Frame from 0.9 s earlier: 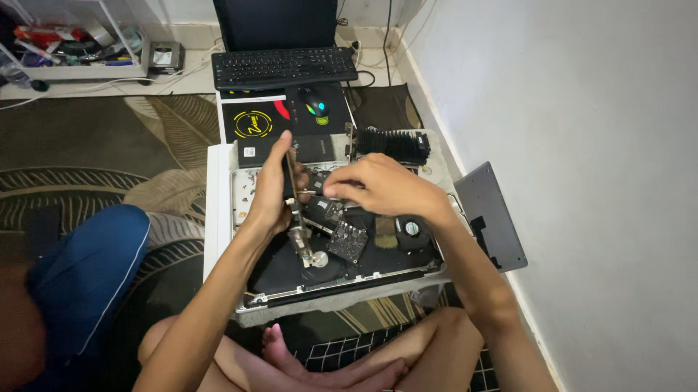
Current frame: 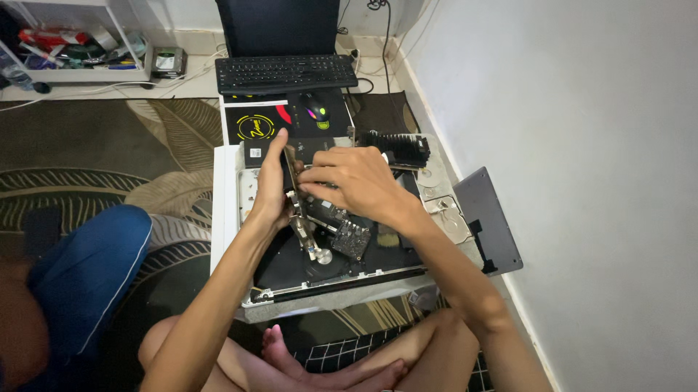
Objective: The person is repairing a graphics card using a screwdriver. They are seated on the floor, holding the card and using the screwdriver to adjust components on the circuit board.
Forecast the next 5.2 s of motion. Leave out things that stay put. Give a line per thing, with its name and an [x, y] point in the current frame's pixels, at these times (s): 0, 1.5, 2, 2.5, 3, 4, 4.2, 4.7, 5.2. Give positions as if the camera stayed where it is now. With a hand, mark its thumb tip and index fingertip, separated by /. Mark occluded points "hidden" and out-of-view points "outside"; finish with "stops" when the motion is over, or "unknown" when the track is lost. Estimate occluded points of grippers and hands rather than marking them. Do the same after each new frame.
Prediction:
black graphics card: [296, 201] [239, 179] [247, 183] [261, 180] [289, 178] [293, 183] [294, 184] stops
black and white screwdriver: hidden hidden hidden [320, 136] [352, 143] [354, 168] [353, 169] [349, 170] [349, 174]
left hand: [281, 131]/[294, 155] [171, 142]/[210, 127] [190, 130]/[228, 119] [220, 120]/[251, 119] [283, 117]/[297, 121] [292, 125]/[299, 133] [296, 124]/[301, 134] [302, 128]/[303, 139] [306, 128]/[305, 139]
right hand: [300, 184]/[306, 183] [273, 166]/[282, 166] [272, 165]/[282, 165] [328, 151]/[297, 126] [354, 149]/[351, 128] [349, 173]/[349, 167] [350, 172]/[348, 168] [350, 175]/[348, 172] [347, 167]/[343, 164]

